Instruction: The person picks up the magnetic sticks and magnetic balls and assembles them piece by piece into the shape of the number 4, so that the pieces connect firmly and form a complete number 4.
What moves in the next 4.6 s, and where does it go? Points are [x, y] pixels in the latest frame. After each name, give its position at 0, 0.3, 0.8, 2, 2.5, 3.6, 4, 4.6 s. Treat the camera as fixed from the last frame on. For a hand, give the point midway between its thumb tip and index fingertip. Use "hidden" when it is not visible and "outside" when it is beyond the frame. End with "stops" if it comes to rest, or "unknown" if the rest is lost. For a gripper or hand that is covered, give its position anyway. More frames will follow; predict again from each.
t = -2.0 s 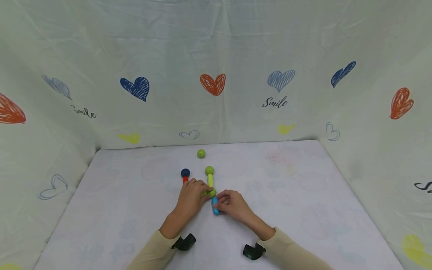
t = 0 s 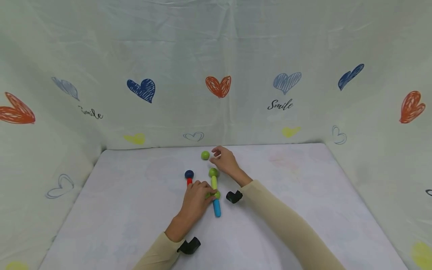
green magnetic ball: [205, 155] [205, 155] [205, 155] [222, 169] [230, 192] [225, 223] [222, 223] [218, 223]
right hand: [209, 156] [206, 153] [201, 153] [218, 169] [226, 192] [220, 226] [218, 225] [215, 226]

